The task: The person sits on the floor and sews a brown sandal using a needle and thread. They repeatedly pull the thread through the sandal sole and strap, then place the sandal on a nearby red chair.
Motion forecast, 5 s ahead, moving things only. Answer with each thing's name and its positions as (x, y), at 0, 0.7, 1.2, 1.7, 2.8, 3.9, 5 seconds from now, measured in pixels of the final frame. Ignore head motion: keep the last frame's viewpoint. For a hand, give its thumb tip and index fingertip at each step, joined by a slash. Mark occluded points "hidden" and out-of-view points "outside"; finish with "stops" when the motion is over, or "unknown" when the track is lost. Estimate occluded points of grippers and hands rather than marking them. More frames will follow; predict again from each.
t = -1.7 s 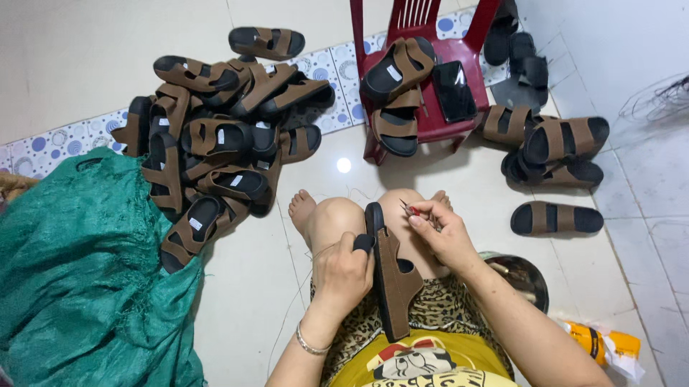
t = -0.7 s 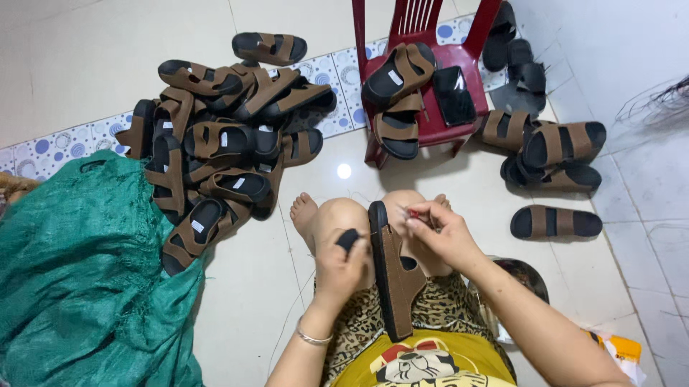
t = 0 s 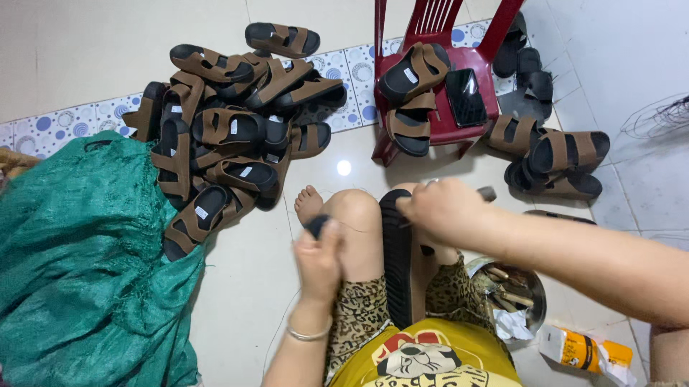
brown two-strap sandal with black sole: (403, 261) (369, 232) (377, 240) (334, 231) (570, 205) stops
brown two-strap sandal with black sole: (409, 124) (409, 124) (409, 124) (409, 124) (409, 124) (409, 124) (386, 224)
small red thread snips: hidden hidden hidden hidden hidden (439, 127) (441, 104)
wooden-handled sewing awl: (481, 196) (490, 289) (448, 258) (455, 265) (478, 266) hidden (415, 297)
thin brown sewing thread: (355, 228) (350, 246) (347, 258) hidden (336, 244) (368, 259) (338, 248)
left hand: (335, 219)/(343, 233) (375, 192)/(353, 206) (402, 299)/(397, 308) (340, 278)/(310, 257) (354, 259)/(360, 250) (350, 259)/(358, 262) (396, 275)/(367, 233)
right hand: (424, 206)/(420, 206) (477, 239)/(466, 235) (438, 238)/(431, 238) (436, 253)/(426, 241) (480, 240)/(476, 242) (437, 132)/(441, 132) (413, 286)/(402, 270)

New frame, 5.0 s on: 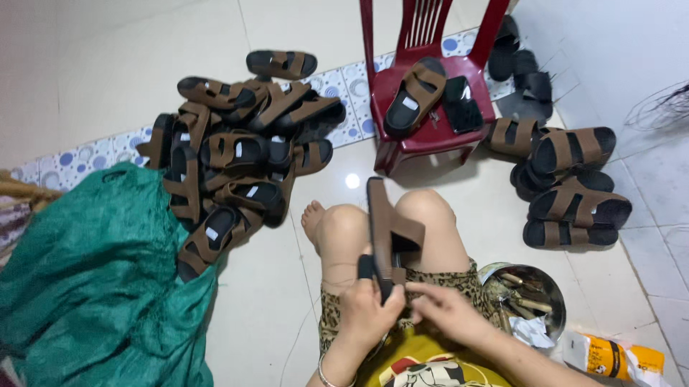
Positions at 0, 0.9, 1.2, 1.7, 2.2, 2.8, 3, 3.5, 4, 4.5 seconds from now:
wooden-handled sewing awl: (420, 312) (444, 287) (444, 286) (443, 287) (439, 282) (438, 264) (447, 257) (447, 257) (447, 257) (433, 270)
thin brown sewing thread: (339, 267) (351, 266) (352, 264) (353, 264) (353, 261) (347, 254) (394, 319) (401, 269) (405, 301) (378, 288)
left hand: (399, 290)/(366, 250) (407, 307)/(385, 249) (409, 307)/(387, 250) (412, 309)/(388, 251) (415, 302)/(384, 249) (381, 289)/(384, 262) (405, 365)/(418, 340) (371, 314)/(373, 303) (360, 362)/(362, 364) (370, 286)/(371, 269)
right hand: (417, 301)/(406, 284) (452, 309)/(420, 287) (463, 312)/(423, 289) (469, 312)/(424, 288) (456, 305)/(422, 284) (423, 276)/(413, 258) (401, 320)/(374, 297) (439, 254)/(422, 262) (436, 230)/(425, 237) (418, 287)/(409, 258)

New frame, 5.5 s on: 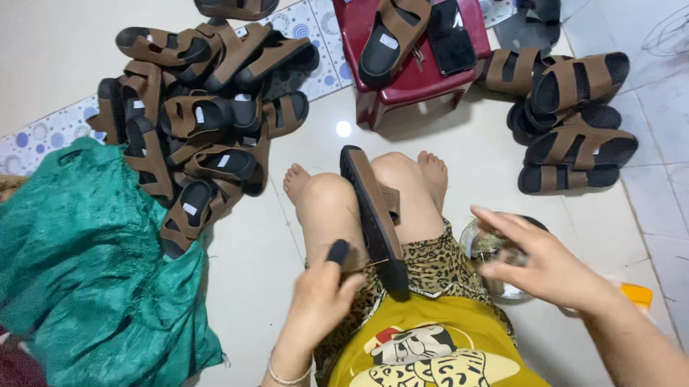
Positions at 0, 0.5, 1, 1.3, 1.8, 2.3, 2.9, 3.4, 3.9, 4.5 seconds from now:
brown two-strap sandal with black sole: (375, 220) (375, 220) (375, 220) (375, 220) (371, 222) (371, 219) (367, 205) (368, 204) (373, 219) (368, 218)
wooden-handled sewing awl: (493, 243) (511, 260) (554, 279) (514, 271) (455, 260) (426, 250) (423, 248) (413, 244) (415, 249) (490, 249)
thin brown sewing thread: (371, 263) (356, 264) (355, 264) (343, 254) (315, 263) (316, 260) (316, 260) (316, 260) (383, 261) (422, 247)
left hand: (359, 277)/(347, 255) (298, 271)/(288, 265) (291, 267)/(286, 273) (279, 257)/(280, 252) (382, 275)/(357, 224) (395, 282)/(364, 220) (409, 271)/(371, 223) (403, 272)/(365, 223) (377, 263)/(376, 257) (383, 266)/(375, 266)
right hand: (487, 272)/(479, 213) (474, 263)/(471, 268) (521, 287)/(516, 293) (669, 213)/(663, 215) (446, 265)/(422, 244) (430, 265)/(400, 252) (454, 266)/(409, 247) (402, 260)/(403, 250) (410, 262)/(403, 245) (480, 263)/(453, 233)

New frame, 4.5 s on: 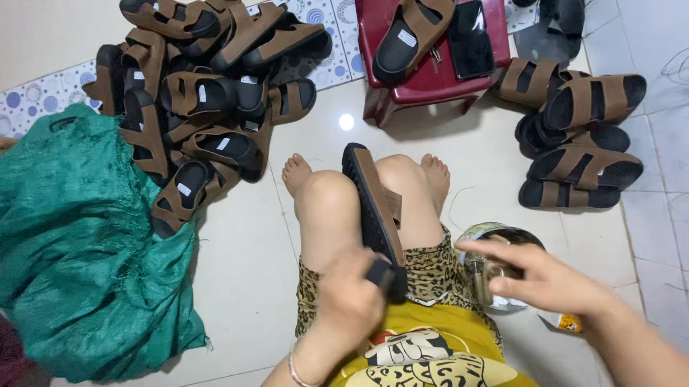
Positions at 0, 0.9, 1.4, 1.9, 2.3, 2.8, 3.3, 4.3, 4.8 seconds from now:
wooden-handled sewing awl: (497, 269) (586, 182) (438, 283) (451, 288) (439, 261) (425, 228) (459, 234) (432, 258) (416, 248)
thin brown sewing thread: (425, 256) (365, 263) (364, 240) (325, 236) (325, 241) (325, 236) (333, 241) (316, 244) (316, 244)
left hand: (384, 271)/(376, 270) (343, 270)/(335, 266) (333, 216)/(345, 207) (250, 203)/(260, 195) (247, 204)/(257, 193) (248, 189)/(258, 186) (273, 222)/(269, 211) (403, 273)/(376, 221) (399, 271)/(372, 217)
right hand: (482, 278)/(457, 244) (588, 158)/(577, 159) (415, 287)/(408, 280) (424, 293)/(434, 303) (411, 260)/(403, 267) (408, 209)/(413, 242) (454, 241)/(438, 208) (446, 281)/(407, 252) (400, 254)/(400, 243)

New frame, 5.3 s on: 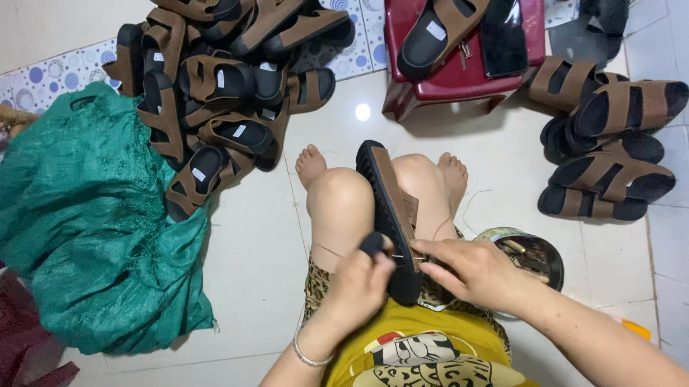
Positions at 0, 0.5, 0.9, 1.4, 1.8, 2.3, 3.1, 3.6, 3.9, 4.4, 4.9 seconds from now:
wooden-handled sewing awl: (433, 259) (482, 256) (456, 269) (684, 172) (452, 277) (426, 225) (445, 255) (445, 260) (432, 251) (435, 244) (454, 250)
thin brown sewing thread: (394, 259) (436, 243) (442, 242) (444, 252) (365, 230) (340, 237) (327, 238) (327, 238) (327, 238) (393, 262) (404, 250)
left hand: (390, 262)/(390, 260) (438, 295)/(388, 228) (426, 281)/(389, 228) (399, 290)/(369, 304) (307, 182)/(321, 201) (271, 193)/(287, 196) (400, 271)/(384, 216) (412, 271)/(390, 221) (409, 267)/(391, 215) (375, 267)/(378, 265) (383, 252)/(387, 239)
right hand: (427, 270)/(417, 243) (455, 260)/(444, 260) (449, 274)/(442, 262) (662, 155)/(662, 152) (430, 274)/(421, 268) (417, 205)/(420, 242) (442, 263)/(412, 245) (451, 271)/(415, 250) (423, 252)/(414, 249) (424, 255)/(413, 229) (466, 255)/(433, 233)

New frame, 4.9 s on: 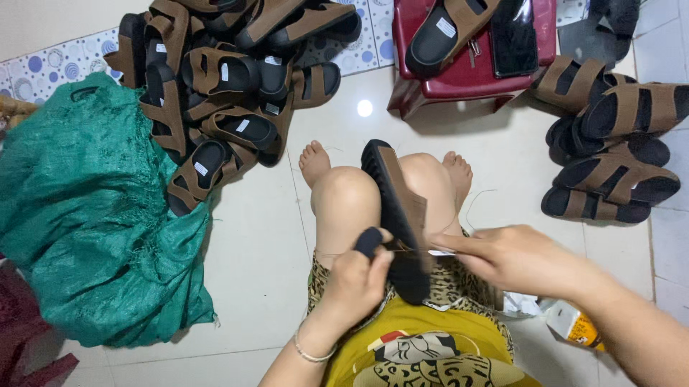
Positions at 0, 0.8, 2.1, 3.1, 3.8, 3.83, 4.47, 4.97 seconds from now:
wooden-handled sewing awl: (458, 253) (451, 264) (442, 237) (449, 262) (432, 252) (433, 253) (454, 262) (493, 272)
thin brown sewing thread: (407, 252) (425, 264) (344, 247) (332, 250) (332, 250) (332, 252) (408, 258) (388, 249)
left hand: (387, 254)/(391, 241) (423, 284)/(386, 227) (282, 194)/(297, 194) (408, 274)/(392, 225) (399, 265)/(378, 238) (390, 260)/(372, 248) (398, 259)/(396, 239) (351, 239)/(340, 213)
right hand: (470, 258)/(437, 235) (441, 264)/(421, 249) (429, 215)/(432, 248) (450, 274)/(416, 254) (413, 259)/(412, 239) (414, 262)/(413, 238) (461, 270)/(426, 249) (475, 285)/(484, 304)

